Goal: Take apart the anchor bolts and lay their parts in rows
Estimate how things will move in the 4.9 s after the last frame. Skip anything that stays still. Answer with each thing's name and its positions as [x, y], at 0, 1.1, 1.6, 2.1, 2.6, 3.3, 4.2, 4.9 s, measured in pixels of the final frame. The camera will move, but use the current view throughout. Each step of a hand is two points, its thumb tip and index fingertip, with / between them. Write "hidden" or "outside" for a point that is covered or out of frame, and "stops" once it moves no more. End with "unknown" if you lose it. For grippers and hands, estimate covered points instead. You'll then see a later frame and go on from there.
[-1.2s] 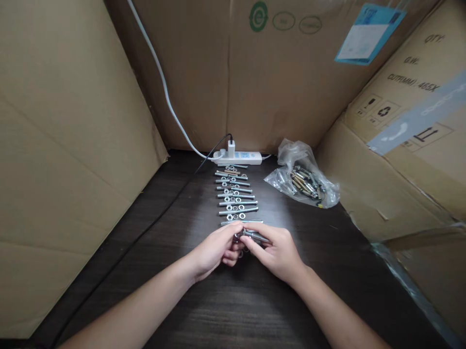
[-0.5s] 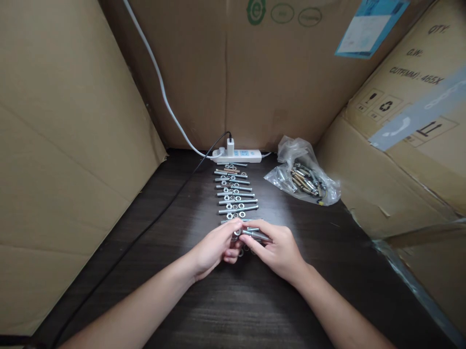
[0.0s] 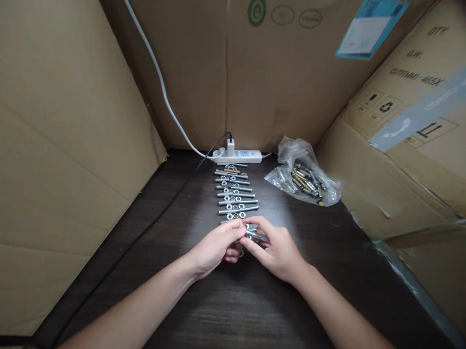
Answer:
silver anchor bolt: [255, 234] [267, 211] [266, 177] [256, 168] [257, 166] [263, 167] stops
small nut and washers: [246, 229] [226, 209] [246, 176] [250, 167] [250, 166] [267, 168] [261, 172] [261, 172]
left hand: [250, 228]/[245, 235] [235, 211]/[229, 221] [249, 177]/[246, 179] [252, 170]/[250, 168] [252, 167]/[249, 162] [263, 169]/[268, 170] [219, 193]/[222, 199] [221, 203]/[223, 211]
right hand: [244, 241]/[243, 226] [275, 220]/[266, 210] [272, 179]/[266, 173] [267, 168]/[261, 165] [272, 163]/[263, 161] [295, 203]/[285, 202] [322, 194]/[321, 186] [319, 192]/[315, 186]

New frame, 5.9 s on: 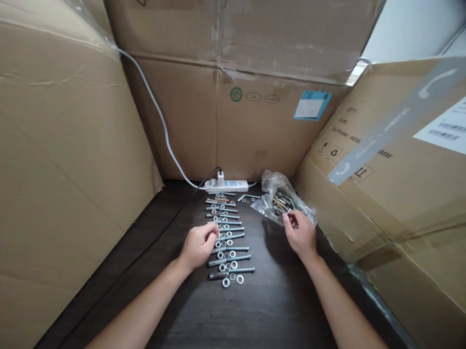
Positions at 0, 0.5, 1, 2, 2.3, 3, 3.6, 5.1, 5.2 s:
silver anchor bolt: [292, 218] [241, 242] [246, 251] [250, 253] [250, 252] [251, 254] stops
small nut and washers: hidden [232, 241] [241, 249] [244, 251] [244, 250] [245, 251] [246, 253] stops
left hand: [213, 233]/[217, 240] [231, 246]/[235, 241] [240, 255]/[241, 254] [235, 252]/[243, 252] [236, 252]/[244, 251] [238, 252]/[244, 254] [237, 255]/[248, 253] stops
right hand: [284, 216]/[286, 219] [252, 241]/[250, 246] [244, 253]/[243, 261] [246, 258]/[244, 254] [247, 257]/[246, 254] [247, 259]/[247, 255] stops

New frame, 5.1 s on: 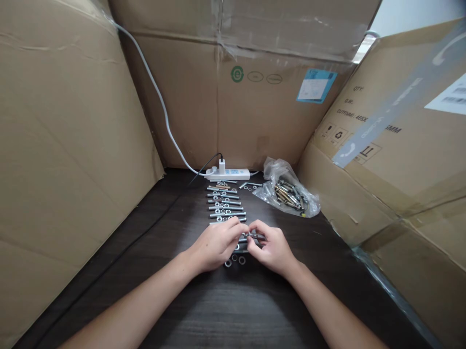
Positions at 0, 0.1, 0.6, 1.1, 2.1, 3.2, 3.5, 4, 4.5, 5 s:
left hand: [239, 237]/[248, 236] [239, 236]/[248, 236] [238, 236]/[247, 234] [236, 235]/[243, 232] [238, 239]/[247, 237] [244, 236]/[244, 236] [242, 241]/[247, 237] [244, 235]/[242, 236] [242, 233]/[232, 245] [241, 229]/[240, 243]

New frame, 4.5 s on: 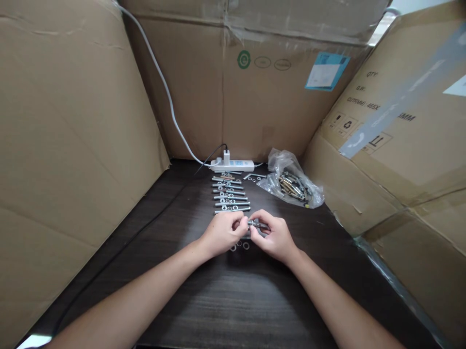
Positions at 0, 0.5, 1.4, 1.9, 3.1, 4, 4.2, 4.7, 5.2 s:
silver anchor bolt: [258, 224] [253, 222] [253, 222] [253, 224] [252, 224] [252, 214] [252, 220] [251, 221] [250, 212]
small nut and washers: [249, 223] [241, 222] [241, 222] [240, 224] [241, 230] [235, 215] hidden hidden hidden
left hand: [247, 219]/[236, 230] [245, 215]/[244, 228] [246, 215]/[245, 226] [246, 217]/[246, 227] [250, 216]/[246, 232] [243, 215]/[242, 220] [247, 224]/[251, 222] [248, 226]/[250, 224] [241, 215]/[244, 214]
right hand: [252, 230]/[250, 225] [249, 228]/[243, 220] [249, 225]/[244, 216] [247, 227]/[243, 219] [262, 224]/[260, 225] [269, 212]/[264, 212] [264, 215]/[261, 215] [260, 219]/[256, 218] [264, 215]/[261, 213]

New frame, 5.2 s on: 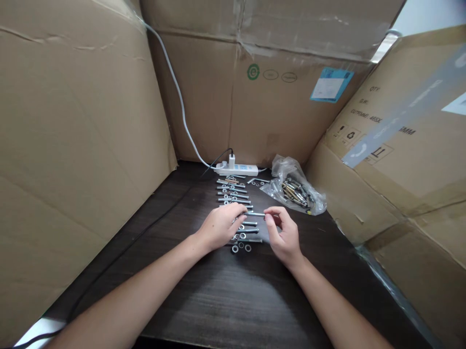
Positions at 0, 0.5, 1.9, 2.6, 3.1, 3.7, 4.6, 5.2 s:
silver anchor bolt: [254, 214] [225, 194] [204, 176] [210, 176] [204, 176] stops
left hand: [246, 217]/[248, 216] [224, 196]/[227, 194] [203, 179]/[203, 176] [204, 185]/[210, 183] [198, 180]/[202, 176] [201, 190]/[209, 183] [200, 189]/[202, 184] [217, 198]/[221, 191]
right hand: [267, 218]/[264, 215] [264, 218]/[263, 209] [262, 218]/[258, 213] [261, 219]/[257, 214] [260, 220]/[256, 216] [260, 221]/[256, 219] [258, 222]/[255, 222] [264, 216]/[260, 217]

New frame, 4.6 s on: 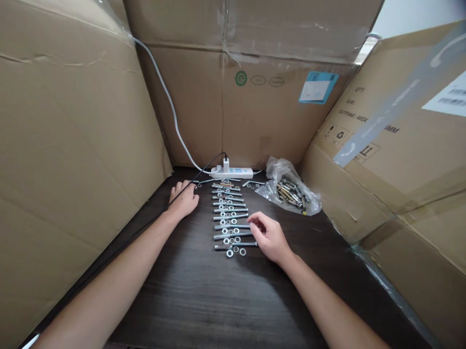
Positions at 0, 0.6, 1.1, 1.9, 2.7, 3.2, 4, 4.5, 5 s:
silver anchor bolt: hidden hidden hidden [286, 182] [241, 216] [236, 230] [237, 233] [241, 238] [242, 234]
left hand: [195, 195]/[197, 189] [212, 203]/[215, 195] [208, 210]/[211, 214] [206, 209]/[209, 214] [223, 222]/[231, 218] [227, 233]/[237, 228] [232, 237]/[226, 242] [235, 237]/[231, 243] [227, 235]/[240, 232]
right hand: [252, 225]/[248, 225] [257, 219]/[254, 220] [269, 212]/[269, 203] [284, 184]/[284, 180] [239, 223]/[239, 220] [235, 236]/[232, 233] [234, 238]/[232, 238] [237, 243]/[237, 244] [239, 238]/[236, 236]

